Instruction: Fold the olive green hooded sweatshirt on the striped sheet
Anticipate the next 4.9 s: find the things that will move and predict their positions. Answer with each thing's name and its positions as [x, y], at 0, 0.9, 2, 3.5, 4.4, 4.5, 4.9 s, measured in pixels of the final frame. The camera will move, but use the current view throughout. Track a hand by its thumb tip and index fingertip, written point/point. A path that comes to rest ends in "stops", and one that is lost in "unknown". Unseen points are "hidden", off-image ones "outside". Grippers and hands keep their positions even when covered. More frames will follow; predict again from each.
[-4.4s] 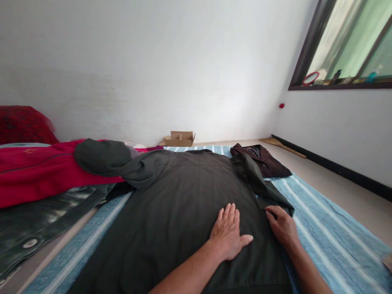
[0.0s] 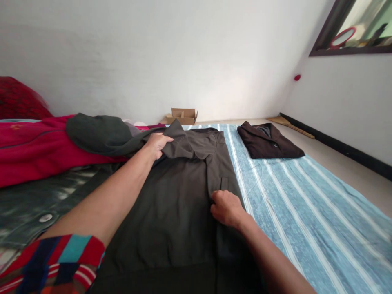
olive green sweatshirt: [181, 188] [178, 191] [180, 197] [180, 170] [182, 160] stops
left hand: [177, 138]/[175, 134] [171, 136]/[168, 131] [222, 251]/[215, 217] [215, 158]/[216, 157] [227, 139]/[222, 138] stops
right hand: [217, 205]/[215, 205] [216, 207]/[214, 205] [234, 200]/[230, 200] [209, 187]/[210, 174] [209, 181]/[210, 171] stops

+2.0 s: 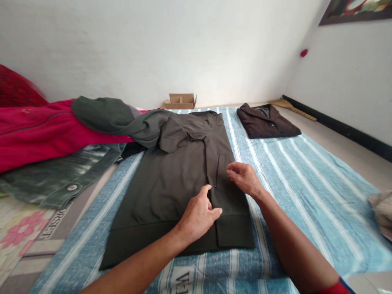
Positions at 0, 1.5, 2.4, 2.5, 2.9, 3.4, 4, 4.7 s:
olive green sweatshirt: [181, 170] [179, 149] [181, 141] [181, 142] [181, 142] [182, 141] [181, 138] [184, 146]
left hand: [218, 210]/[212, 187] [212, 138]/[213, 138] [225, 122]/[220, 121] [225, 122]/[220, 121] [225, 122]/[221, 121] [225, 121]/[220, 122] [224, 121]/[222, 123] [219, 140]/[222, 140]
right hand: [229, 172]/[226, 172] [207, 163]/[208, 153] [207, 158]/[208, 150] stops

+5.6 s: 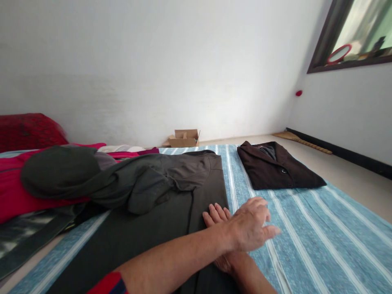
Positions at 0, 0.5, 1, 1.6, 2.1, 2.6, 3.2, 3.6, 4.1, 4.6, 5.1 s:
olive green sweatshirt: [168, 212] [164, 223] [160, 236] [154, 251] [151, 268] [158, 269] [158, 268] stops
left hand: [264, 218]/[265, 222] [221, 246]/[233, 228] outside/[204, 257] outside outside outside outside outside outside outside outside

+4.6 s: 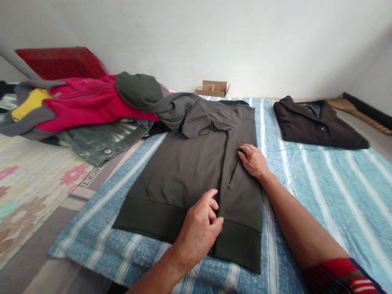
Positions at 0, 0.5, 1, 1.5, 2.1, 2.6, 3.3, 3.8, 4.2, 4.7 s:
left hand: [216, 218]/[218, 192] [217, 218]/[219, 193] [217, 218]/[219, 194] [216, 216]/[218, 194] [215, 217]/[220, 196] [215, 217]/[222, 198] [242, 218]/[250, 211] [269, 236]/[258, 203] stops

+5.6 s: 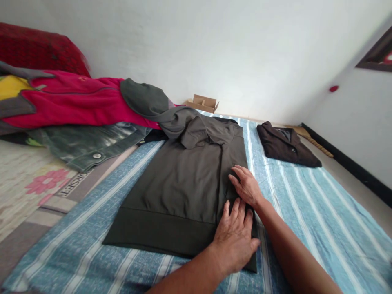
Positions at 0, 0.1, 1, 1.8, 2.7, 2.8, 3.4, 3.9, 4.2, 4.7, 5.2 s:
left hand: [264, 238]/[252, 211] [264, 239]/[252, 210] [247, 249]/[240, 217] [233, 244]/[233, 214] [231, 245]/[233, 216] [231, 245]/[233, 216] [230, 245]/[233, 217] [230, 244]/[233, 216] [229, 244]/[233, 216] [228, 244]/[232, 216] [226, 245]/[231, 218]
right hand: [230, 176]/[230, 169] [228, 182]/[230, 171] [224, 183]/[229, 171] [231, 179]/[231, 173] stops

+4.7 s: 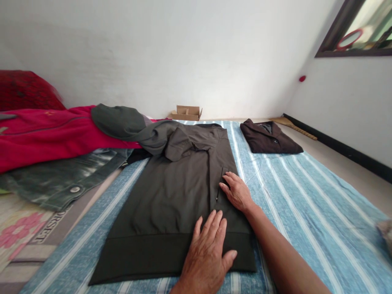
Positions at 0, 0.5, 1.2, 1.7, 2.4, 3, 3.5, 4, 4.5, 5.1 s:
olive green sweatshirt: [180, 185] [179, 186] [178, 181] [181, 171] [183, 168] [181, 168] [178, 165] [177, 161] [177, 163] [177, 159]
left hand: [228, 251]/[227, 221] [226, 253]/[227, 223] [196, 195]/[196, 180] [183, 157]/[189, 148] [168, 138]/[170, 136] [127, 112]/[120, 108] [137, 118]/[129, 114] [128, 102]/[121, 99] [125, 112]/[125, 107] [189, 98]/[188, 92]
right hand: [221, 184]/[221, 178] [221, 184]/[220, 178] [219, 186]/[218, 180] [218, 187]/[217, 179] [217, 186]/[217, 178] [217, 186]/[217, 179] [211, 176]/[210, 173] [198, 155]/[196, 156] [197, 157]/[195, 158] [192, 159]/[194, 154]

